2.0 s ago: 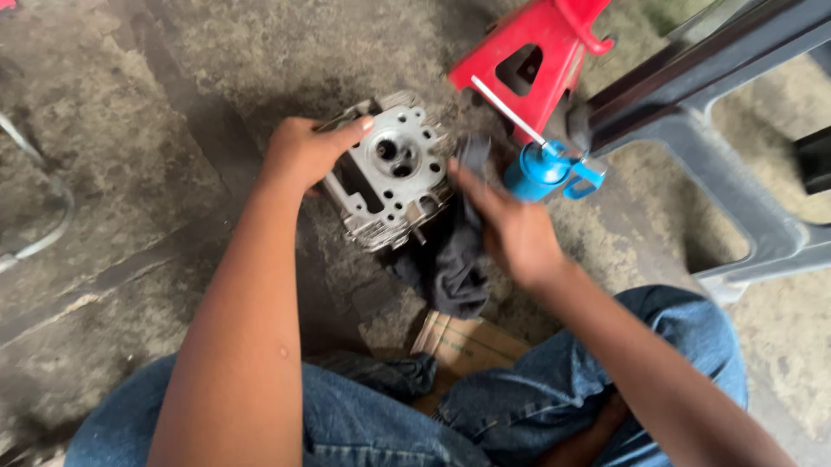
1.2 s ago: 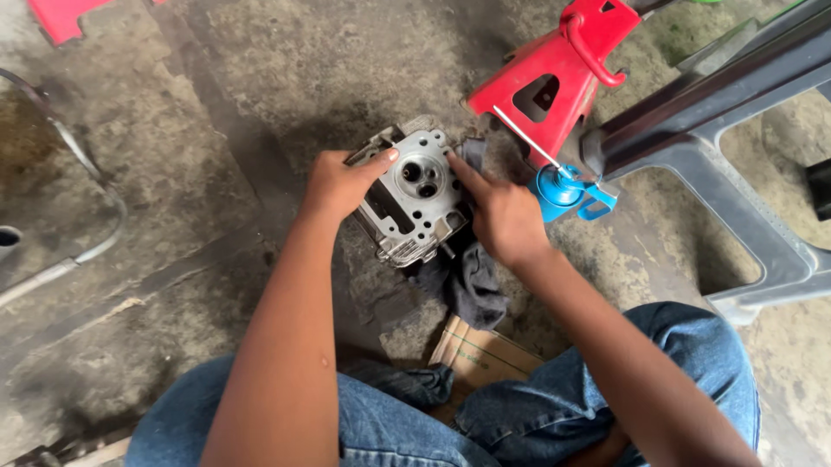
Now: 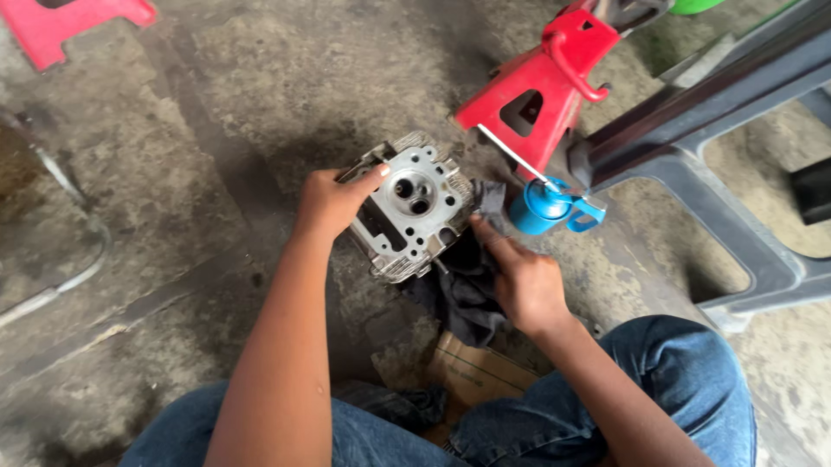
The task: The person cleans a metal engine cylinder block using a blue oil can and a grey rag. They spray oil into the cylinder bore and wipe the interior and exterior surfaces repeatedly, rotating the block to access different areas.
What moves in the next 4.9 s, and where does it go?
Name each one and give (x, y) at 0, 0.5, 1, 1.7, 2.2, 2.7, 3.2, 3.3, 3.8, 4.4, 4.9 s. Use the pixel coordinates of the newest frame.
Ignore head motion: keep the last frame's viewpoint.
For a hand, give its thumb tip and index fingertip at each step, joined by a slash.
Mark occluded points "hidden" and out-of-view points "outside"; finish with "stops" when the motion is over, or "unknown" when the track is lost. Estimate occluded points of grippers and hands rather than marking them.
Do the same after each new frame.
dark grey rag: (465, 279) (467, 280) (465, 279) (467, 283) (467, 278) (491, 300) (464, 292) (468, 297) (457, 291) (448, 298) (430, 312)
left hand: (385, 173)/(364, 196) (388, 170)/(367, 191) (390, 170)/(371, 197) (391, 171)/(366, 198) (394, 166)/(373, 187) stops
right hand: (508, 272)/(476, 213) (506, 262)/(483, 202) (496, 276)/(469, 212) (514, 269)/(500, 205) (506, 269)/(486, 209) (541, 271)/(538, 265) (492, 298)/(503, 276) (483, 280)/(503, 258) (472, 268)/(479, 248) (444, 250)/(443, 256) (438, 251)/(429, 269)

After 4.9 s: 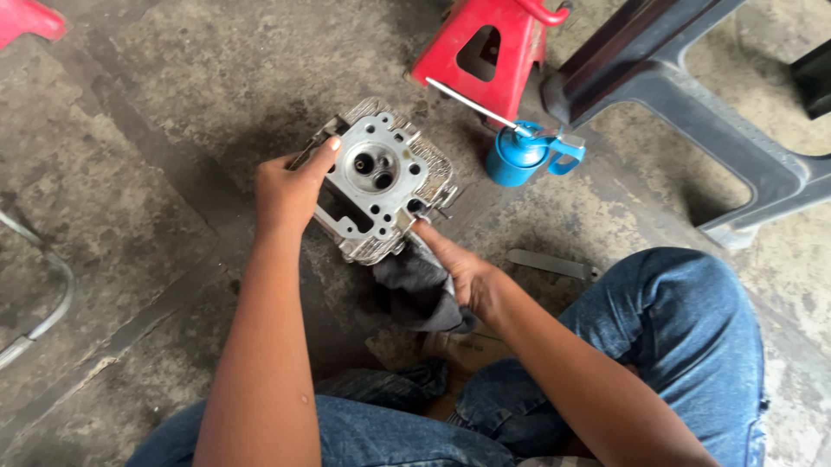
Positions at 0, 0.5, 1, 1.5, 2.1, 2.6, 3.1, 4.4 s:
metal engine cylinder head: (370, 182) (373, 182) (383, 185) (387, 191) (378, 187) (377, 186) (372, 184) (338, 202)
dark grey rag: (418, 288) (429, 278) (430, 272) (442, 275) (434, 270) (427, 273) (441, 259) (412, 215)
left hand: (336, 143)/(328, 168) (335, 146)/(328, 167) (337, 148)/(328, 170) (335, 146)/(328, 171) (331, 148)/(323, 174) (338, 143)/(327, 176) (330, 128)/(322, 176) (254, 111)/(304, 126)
right hand: (415, 225)/(412, 245) (491, 207)/(478, 220) (465, 221)/(455, 205) (479, 240)/(458, 233) (455, 193)/(457, 195) (451, 202)/(454, 197) (505, 182)/(509, 180) (333, 161)/(349, 161)

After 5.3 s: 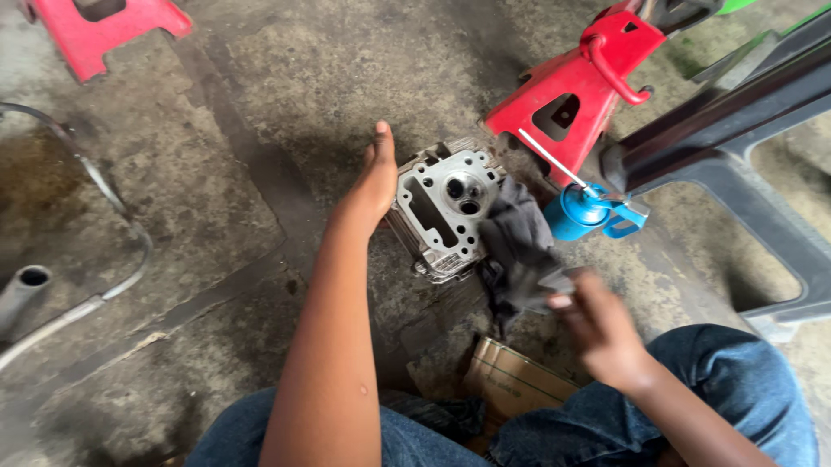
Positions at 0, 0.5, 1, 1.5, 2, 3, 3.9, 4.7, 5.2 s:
dark grey rag: (519, 253) (545, 284) (594, 282) (538, 309) (535, 256) (524, 289) (567, 275) (597, 246) (612, 240)
left hand: (384, 126)/(375, 137) (406, 127)/(361, 121) (619, 271)/(588, 232) (549, 304)/(518, 270) (524, 198)/(518, 197) (478, 166)/(460, 153) (557, 207)/(568, 152) (471, 199)/(518, 127) (737, 303)/(615, 176)
right hand: (562, 309)/(557, 295) (610, 254)/(591, 254) (652, 224)/(638, 230) (566, 249)/(542, 252) (599, 255)/(536, 240) (560, 292)/(545, 267) (558, 235)/(562, 235) (586, 265)/(593, 233) (572, 232)/(580, 208)

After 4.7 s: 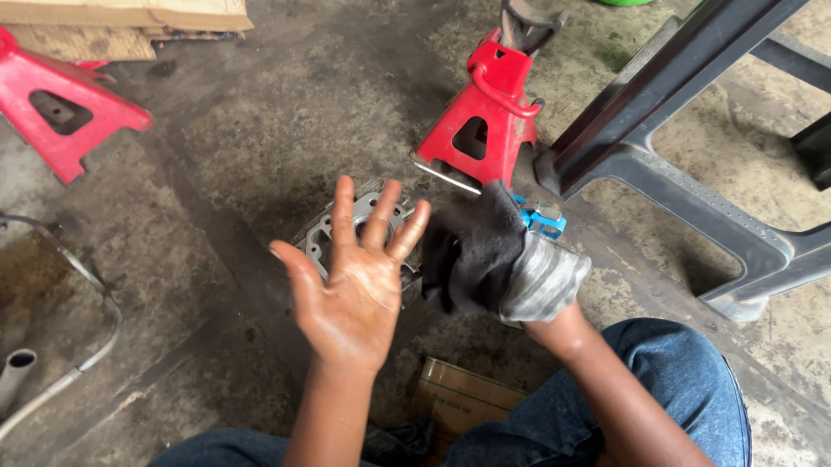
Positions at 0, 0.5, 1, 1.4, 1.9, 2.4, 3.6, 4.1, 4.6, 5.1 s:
dark grey rag: (500, 257) (513, 249) (585, 234) (500, 280) (516, 274) (516, 260) (513, 240) (554, 236) (475, 263) (563, 227)
left hand: (270, 252)/(352, 175) (511, 306)/(449, 201) (393, 276)/(436, 192) (343, 268)/(409, 199) (403, 249)/(443, 198) (519, 277)/(479, 208) (477, 281)/(489, 222) (398, 244)/(493, 188) (434, 265)/(469, 193) (530, 334)/(546, 260)
right hand: (491, 276)/(496, 245) (475, 247)/(480, 223) (601, 191)/(572, 191) (497, 216)/(470, 219) (493, 257)/(478, 239) (502, 238)/(487, 233) (526, 243)/(525, 251) (580, 173)/(537, 180) (462, 279)/(473, 253) (590, 198)/(554, 190)

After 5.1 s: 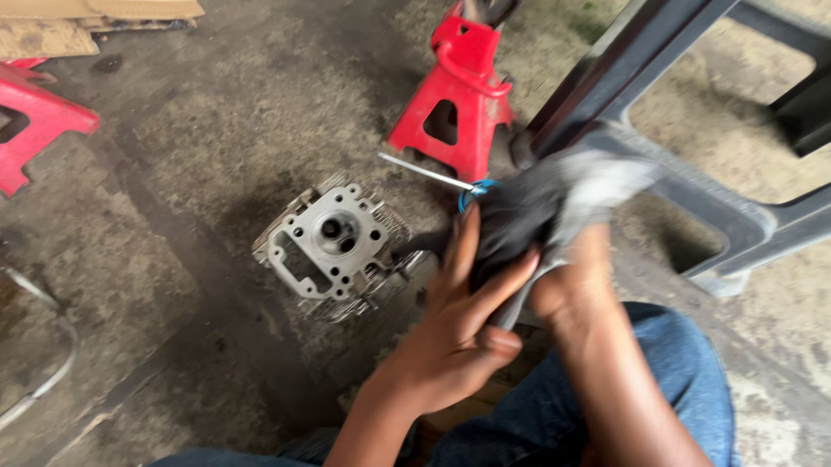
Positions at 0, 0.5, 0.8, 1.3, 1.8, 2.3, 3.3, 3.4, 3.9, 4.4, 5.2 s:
dark grey rag: (539, 218) (468, 254) (413, 248) (392, 262) (436, 254) (295, 223) (417, 282) (472, 288) (541, 323) (425, 289) (403, 284)
left hand: (500, 341)/(519, 256) (444, 253)/(372, 193) (382, 241)/(372, 240) (358, 225)/(368, 240) (411, 243)/(414, 260) (201, 218)/(278, 204) (468, 298)/(473, 307) (505, 320)/(503, 317) (561, 381)/(549, 370) (427, 276)/(428, 271) (285, 230)/(270, 227)
right hand: (565, 187)/(529, 181) (475, 240)/(405, 247) (433, 274)/(364, 265) (489, 251)/(360, 250) (467, 249)/(390, 237) (538, 221)/(444, 183) (548, 243)/(449, 198) (582, 228)/(504, 181) (556, 220)/(496, 194) (446, 269)/(426, 270) (386, 326)/(388, 322)

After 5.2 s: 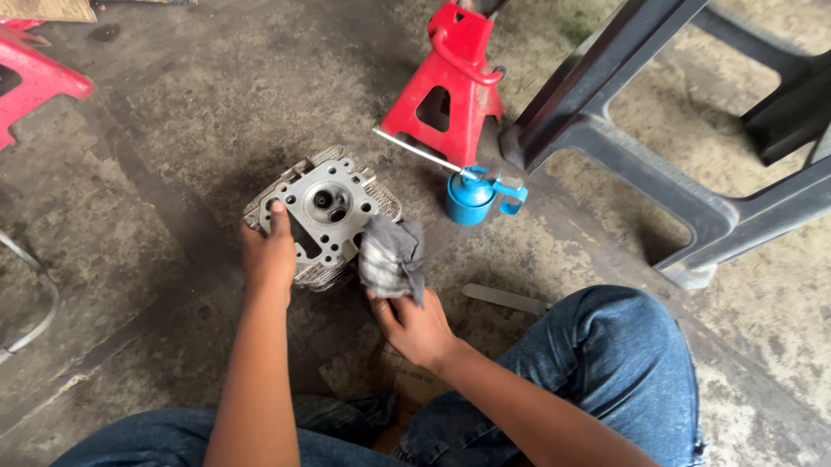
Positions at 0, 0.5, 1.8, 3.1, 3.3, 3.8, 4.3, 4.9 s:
dark grey rag: (392, 259) (395, 264) (388, 257) (425, 241) (452, 209) (410, 238) (393, 228) (390, 231)
left hand: (279, 201)/(264, 200) (282, 209)/(271, 206) (277, 206)/(252, 209) (290, 193)/(263, 197) (290, 197)/(273, 201) (266, 201)/(276, 214) (266, 208)/(275, 220) (263, 212)/(260, 236)
right hand: (373, 298)/(376, 296) (384, 305)/(371, 296) (358, 318)/(352, 303) (490, 236)/(474, 200) (521, 226)/(511, 144) (433, 259)/(418, 209) (383, 283)/(369, 264) (398, 282)/(375, 260)

